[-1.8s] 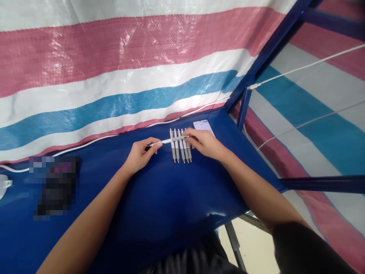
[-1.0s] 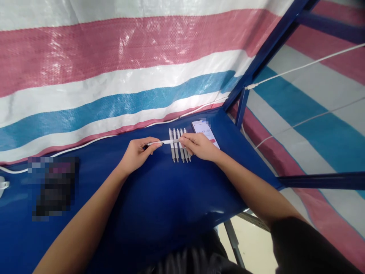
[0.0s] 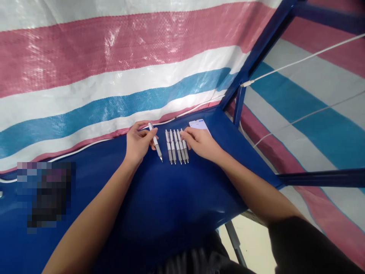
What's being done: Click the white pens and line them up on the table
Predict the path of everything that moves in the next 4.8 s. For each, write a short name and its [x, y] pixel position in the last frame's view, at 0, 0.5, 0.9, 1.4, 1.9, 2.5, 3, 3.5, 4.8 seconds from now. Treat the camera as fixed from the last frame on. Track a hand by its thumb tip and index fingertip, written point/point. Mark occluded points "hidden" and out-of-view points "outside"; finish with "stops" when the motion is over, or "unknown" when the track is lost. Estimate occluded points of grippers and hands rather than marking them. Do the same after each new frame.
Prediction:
white pen with grey grip: [156, 142] [157, 148] [159, 148] [159, 151] [158, 152] [160, 152] [157, 151] [158, 150] [160, 153]
white pen with grey grip: [181, 147] [181, 147] [181, 147] [181, 147] [181, 147] [174, 148] stops
white pen with grey grip: [185, 147] [185, 147] [185, 147] [182, 145] [179, 145] [177, 147] [177, 145] [178, 145] [169, 136]
left hand: [159, 127]/[150, 122] [162, 134]/[157, 130] [164, 135]/[158, 130] [162, 136]/[158, 132] [161, 138]/[157, 134] [161, 138]/[157, 135] [158, 136]/[155, 133] [159, 135]/[156, 129] [158, 141]/[157, 132]
right hand: [180, 132]/[185, 142] [180, 142]/[184, 146] [184, 152]/[188, 152] [181, 155]/[186, 160] [178, 157]/[185, 161] [176, 159]/[184, 162] [180, 156]/[187, 159] [183, 158]/[192, 162] [180, 128]/[193, 143]

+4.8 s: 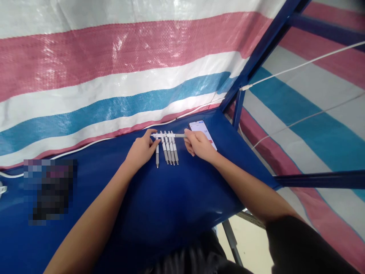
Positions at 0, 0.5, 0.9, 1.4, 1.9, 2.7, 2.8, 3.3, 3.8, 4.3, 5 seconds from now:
white pen with grey grip: [171, 135] [172, 134] [175, 138] [176, 142] [176, 143] [174, 142] [175, 141] [175, 137] [174, 135] [172, 131] [175, 138]
left hand: [158, 141]/[157, 132] [161, 138]/[162, 134] [163, 141]/[163, 142] [166, 144]/[167, 140] [170, 149]/[167, 147] [164, 143]/[163, 145] [163, 143]/[163, 145] [162, 141]/[164, 142] [162, 141]/[163, 141] [161, 139]/[162, 139] [164, 142]/[166, 141]
right hand: [181, 128]/[192, 143] [183, 122]/[191, 143] [181, 126]/[194, 143] [182, 132]/[195, 143] [180, 133]/[196, 145] [180, 143]/[180, 141] [177, 143]/[181, 145] [180, 139]/[182, 133] [182, 133]/[186, 133] [195, 115]/[201, 114] [184, 126]/[194, 141]

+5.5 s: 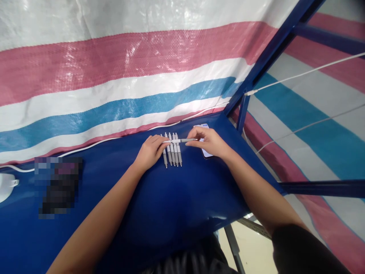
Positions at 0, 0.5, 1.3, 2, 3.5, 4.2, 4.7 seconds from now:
white pen with grey grip: [180, 141] [179, 139] [179, 136] [185, 153] [190, 143] [191, 142] [185, 147]
left hand: [169, 143]/[170, 143] [169, 144]/[170, 142] [169, 141]/[167, 147] [181, 145]/[176, 129] [177, 143]/[177, 139] [181, 137]/[180, 135] [173, 139]/[175, 138]
right hand: [184, 142]/[189, 140] [183, 146]/[187, 141] [179, 141]/[189, 148] [179, 158]/[174, 140] [185, 140]/[186, 122] [185, 139]/[185, 123] [180, 142]/[178, 128]

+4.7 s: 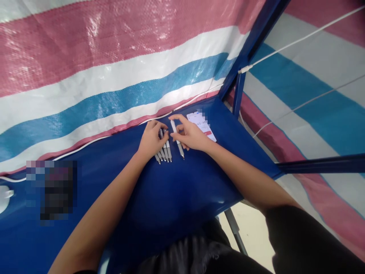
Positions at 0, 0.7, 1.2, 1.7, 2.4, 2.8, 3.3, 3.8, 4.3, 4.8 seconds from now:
white pen with grey grip: [165, 152] [165, 152] [165, 152] [165, 152] [149, 136] [156, 137] [170, 142] [170, 146] [170, 140] [170, 134]
left hand: [166, 132]/[167, 130] [166, 134]/[165, 129] [168, 134]/[163, 129] [169, 135]/[162, 132] [145, 115]/[138, 121] [152, 135]/[151, 132] [160, 142]/[159, 148] [160, 147]/[158, 142] [160, 142]/[160, 143] [156, 138]/[157, 140]
right hand: [172, 135]/[168, 120] [172, 134]/[169, 119] [173, 131]/[171, 117] [175, 136]/[171, 122] [157, 148]/[168, 142] [165, 134]/[183, 147] [176, 143]/[183, 146] [172, 149]/[185, 155] [175, 134]/[185, 136] [178, 130]/[184, 132]

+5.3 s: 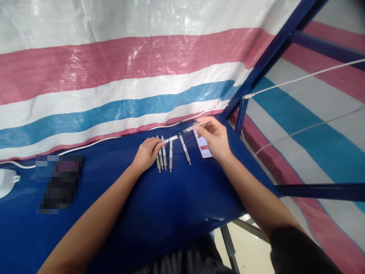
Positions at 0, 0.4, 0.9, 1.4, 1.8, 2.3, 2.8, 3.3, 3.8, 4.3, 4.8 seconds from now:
white pen with grey grip: [179, 135] [176, 136] [176, 136] [178, 140] [180, 142] [177, 142] [170, 140] [180, 141] [181, 148] stops
left hand: [164, 143]/[164, 146] [162, 142]/[164, 145] [162, 141]/[164, 146] [165, 145]/[166, 147] [167, 146]/[167, 147] [166, 145]/[167, 146] [169, 134]/[162, 126] [183, 131]/[174, 122] [185, 139]/[183, 130] [181, 139]/[177, 128] [181, 138]/[177, 128]
right hand: [193, 126]/[196, 122] [204, 118]/[207, 115] [199, 120]/[202, 119] [185, 131]/[193, 141] [189, 130]/[198, 145] [186, 136]/[196, 147] [178, 147]/[185, 162] [214, 111]/[203, 129] [211, 112]/[205, 128] [199, 120]/[199, 133] [197, 123]/[199, 134]

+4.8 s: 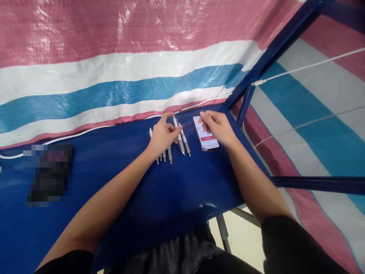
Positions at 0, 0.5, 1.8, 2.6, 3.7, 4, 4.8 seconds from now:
white pen with grey grip: [179, 136] [180, 137] [180, 135] [181, 136] [181, 138] [186, 127] [186, 127]
white pen with grey grip: [169, 153] [169, 153] [169, 153] [169, 153] [169, 153] [169, 153] [167, 140]
left hand: [181, 127]/[177, 116] [182, 129]/[178, 119] [180, 125]/[179, 116] [181, 124]/[178, 116] [184, 131]/[180, 121] [178, 128]/[175, 121] [172, 121]/[167, 121]
right hand: [200, 111]/[201, 124] [204, 108]/[204, 119] [190, 121]/[198, 131] [189, 128]/[196, 135] [202, 110]/[205, 124] [207, 105]/[208, 121] [174, 140]/[183, 142]

